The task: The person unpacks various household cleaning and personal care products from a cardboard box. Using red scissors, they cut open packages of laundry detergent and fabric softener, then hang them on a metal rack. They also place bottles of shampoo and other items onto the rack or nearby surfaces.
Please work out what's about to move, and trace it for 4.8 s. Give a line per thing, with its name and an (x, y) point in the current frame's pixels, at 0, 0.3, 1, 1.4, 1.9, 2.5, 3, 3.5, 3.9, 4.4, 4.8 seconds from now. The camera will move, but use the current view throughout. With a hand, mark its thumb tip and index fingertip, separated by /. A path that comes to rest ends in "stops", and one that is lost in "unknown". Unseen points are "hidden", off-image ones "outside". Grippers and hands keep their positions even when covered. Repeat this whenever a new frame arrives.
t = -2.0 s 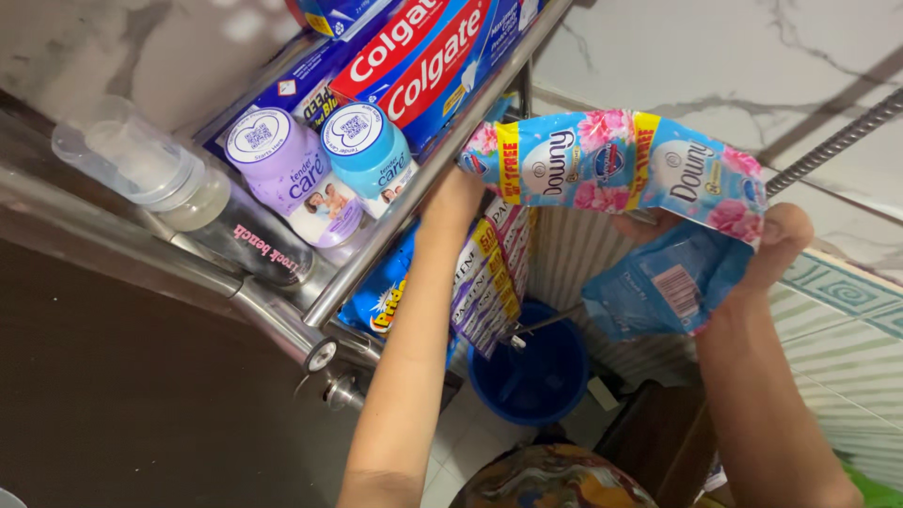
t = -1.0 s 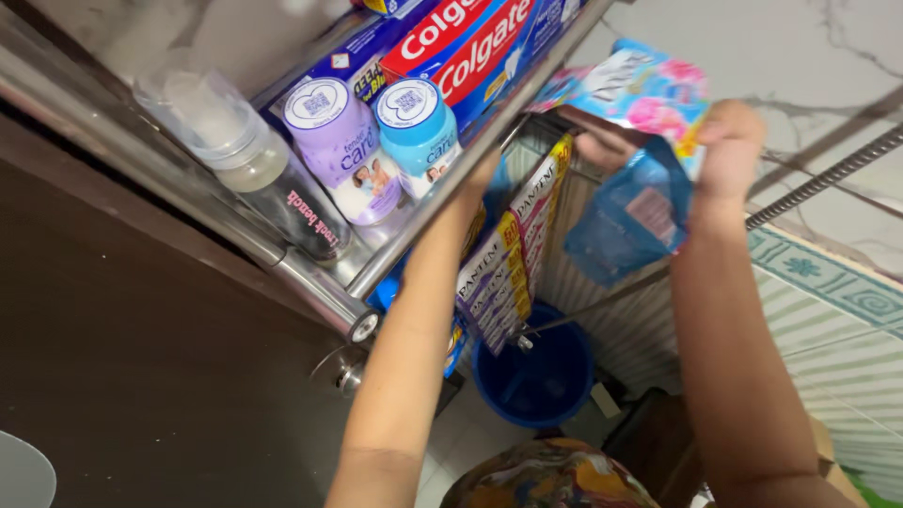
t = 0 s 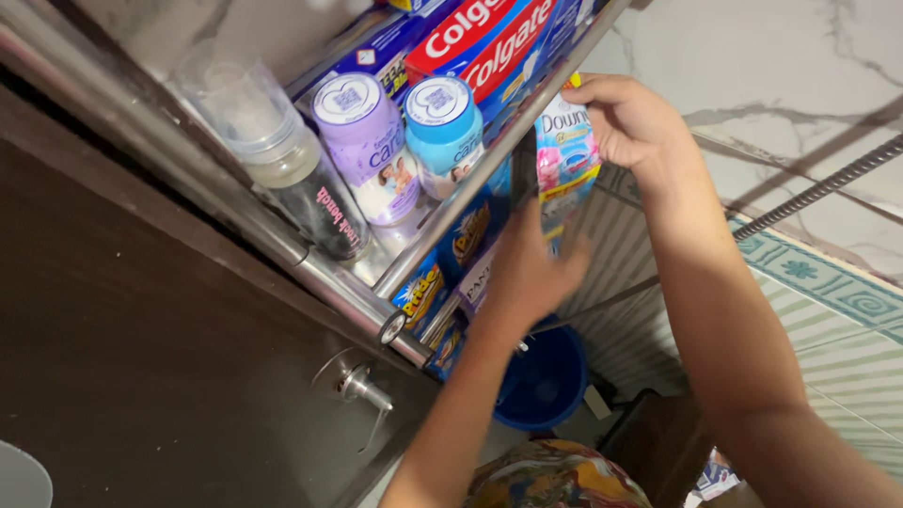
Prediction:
blue Downy sachet strip: (566, 148) (559, 173) (517, 158) (522, 155) (528, 151) (505, 150) (486, 149) (486, 149) (486, 149) hidden hidden
left hand: (574, 239)/(536, 189) (515, 228)/(513, 206) (493, 225)/(496, 195) (508, 133)/(506, 116) (522, 124)/(519, 108) (512, 123)/(505, 108) (623, 329)/(629, 299) outside outside outside outside
right hand: (571, 95)/(546, 92) (585, 86)/(556, 88) (522, 109)/(513, 101) (523, 152)/(520, 115) (538, 145)/(535, 129) (609, 219)/(609, 211) (698, 407)/(698, 401) outside outside outside outside

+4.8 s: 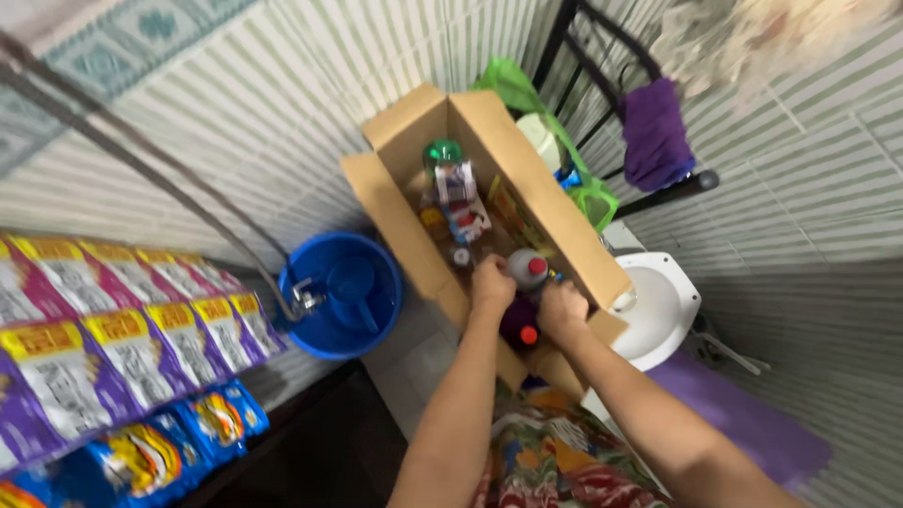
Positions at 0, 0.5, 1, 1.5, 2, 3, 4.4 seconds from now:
folded Downy sachet bundle: hidden hidden (478, 254) (418, 220) (403, 232) (407, 236) (459, 247)
left hand: (502, 277)/(503, 263) (508, 285)/(506, 275) (432, 249)/(467, 239) (402, 228)/(401, 218) (381, 243)/(385, 229) (385, 245)/(389, 232) (385, 266)/(447, 234)
right hand: (550, 305)/(558, 289) (546, 294)/(551, 293) (504, 253)/(513, 263) (461, 284)/(462, 280) (427, 241)/(404, 227) (444, 273)/(454, 266) (665, 408)/(574, 402)

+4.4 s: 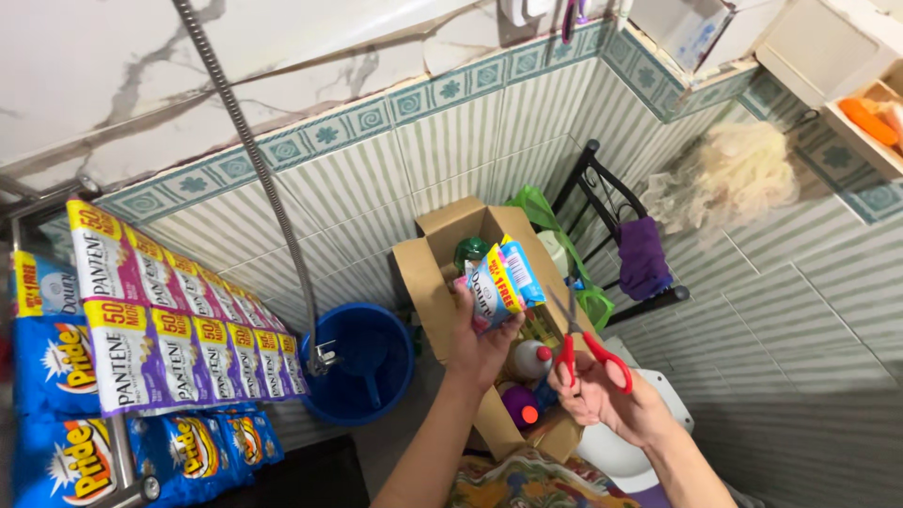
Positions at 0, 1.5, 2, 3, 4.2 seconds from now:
folded Downy sachet bundle: (501, 285) (552, 302) (526, 291) (526, 288) (538, 314)
red-handled scissors: (577, 339) (600, 354) (591, 370) (563, 342) (647, 307)
left hand: (457, 289)/(494, 278) (539, 305)/(525, 262) (512, 272)/(483, 252) (501, 264)/(479, 249) (515, 301)/(506, 247)
right hand: (613, 364)/(565, 375) (557, 356)/(610, 322) (625, 398)/(612, 420) (577, 385)/(595, 406) (620, 336)/(615, 323)

